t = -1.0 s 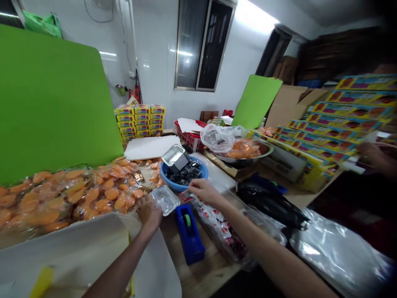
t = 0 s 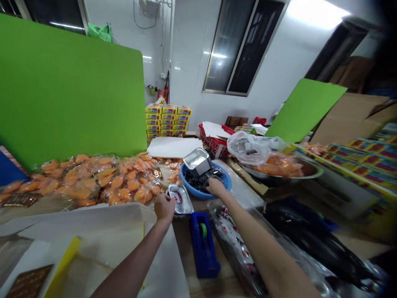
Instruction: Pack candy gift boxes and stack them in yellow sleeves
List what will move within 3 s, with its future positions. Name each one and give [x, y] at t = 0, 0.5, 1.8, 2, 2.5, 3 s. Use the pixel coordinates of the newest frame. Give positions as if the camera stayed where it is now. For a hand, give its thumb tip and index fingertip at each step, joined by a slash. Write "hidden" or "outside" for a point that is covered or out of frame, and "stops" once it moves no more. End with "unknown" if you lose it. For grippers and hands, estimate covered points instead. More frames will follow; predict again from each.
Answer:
small foil tray: [179, 199] [182, 202] [186, 201] [192, 239] [66, 286] [86, 276]
red and white sachet: [176, 198] [185, 200] [190, 200] [198, 233] [83, 288] hidden
small black packet: [207, 182] [190, 189] [183, 198] [190, 226] [79, 268] hidden
brown patterned packet: [28, 283] [28, 283] [28, 283] [28, 283] outside [89, 266]
left hand: [170, 199]/[171, 202] [172, 205]/[173, 208] [188, 248]/[185, 225] outside outside/[13, 297] [72, 290]/[82, 267]
right hand: [206, 186]/[206, 186] [194, 186]/[194, 188] [201, 197]/[201, 200] [203, 228]/[208, 231] [110, 267]/[110, 268] [119, 263]/[116, 265]

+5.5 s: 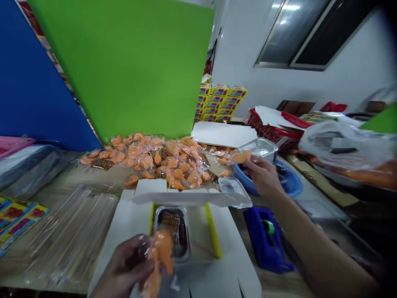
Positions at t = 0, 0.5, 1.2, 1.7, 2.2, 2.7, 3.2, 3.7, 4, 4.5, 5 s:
yellow printed candy gift box: [185, 228] [185, 228] [185, 228] [185, 228] [185, 228] [182, 234] [184, 235] [182, 247] [185, 220] [181, 215] [180, 215]
brown patterned packet: [169, 227] [169, 227] [169, 227] [169, 227] [169, 227] [169, 227] [172, 239] hidden hidden hidden hidden
wrapped orange candy: hidden [212, 259] outside outside outside outside outside hidden hidden hidden hidden
wrapped orange candy: hidden [265, 226] [194, 232] [168, 232] [180, 234] [180, 234] [178, 235] hidden hidden hidden hidden

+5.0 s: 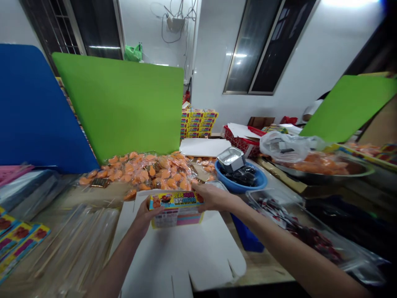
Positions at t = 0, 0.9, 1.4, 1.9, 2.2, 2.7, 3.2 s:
yellow printed candy gift box: [176, 208] [173, 210] [183, 208] [185, 206] [185, 206] [183, 210] [183, 224]
strip of clear tape: hidden hidden hidden [255, 227] [263, 243] [255, 248] [187, 236]
left hand: [162, 208]/[161, 197] [154, 215]/[159, 202] [175, 207]/[183, 200] [172, 208]/[183, 201] [174, 208]/[183, 200] [172, 216]/[186, 208] [176, 234]/[189, 223]
right hand: [201, 210]/[197, 198] [197, 213]/[188, 192] [245, 226]/[247, 216] [259, 232]/[257, 235] [265, 246]/[263, 253] [252, 247]/[250, 250] [185, 234]/[184, 244]

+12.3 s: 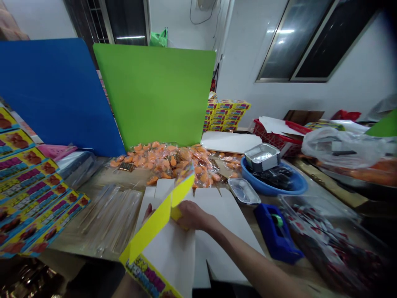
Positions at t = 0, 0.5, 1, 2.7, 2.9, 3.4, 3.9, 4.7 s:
yellow printed candy gift box: hidden hidden [194, 220] [188, 203] stops
small foil tray: [244, 190] [244, 190] [244, 190] [238, 183] [241, 184] [252, 188] [256, 195] [280, 226]
small black packet: hidden hidden hidden hidden hidden hidden [283, 171] [275, 225]

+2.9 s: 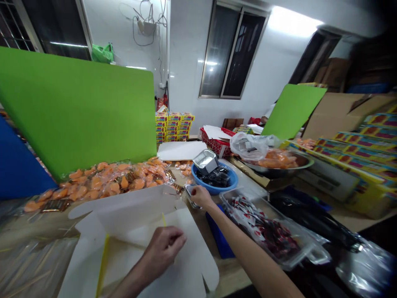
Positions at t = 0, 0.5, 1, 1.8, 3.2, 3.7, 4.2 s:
small foil tray: [193, 195] [198, 199] [202, 204] [220, 232] [156, 262] [139, 251] [131, 254]
small black packet: hidden hidden [224, 174] [218, 232] [155, 263] [136, 249] [131, 250]
red and white sachet: hidden hidden hidden hidden [153, 259] [140, 255] [133, 257]
brown patterned packet: [57, 204] [57, 204] [57, 204] [57, 204] [57, 204] [55, 213] hidden
left hand: [185, 234]/[185, 246] [191, 195]/[195, 197] [196, 200]/[197, 201] [213, 234]/[213, 225] [146, 275]/[152, 242] [48, 220]/[59, 209] unknown
right hand: [194, 197]/[192, 197] [199, 193]/[197, 194] [219, 176]/[221, 175] [243, 198]/[241, 200] unknown

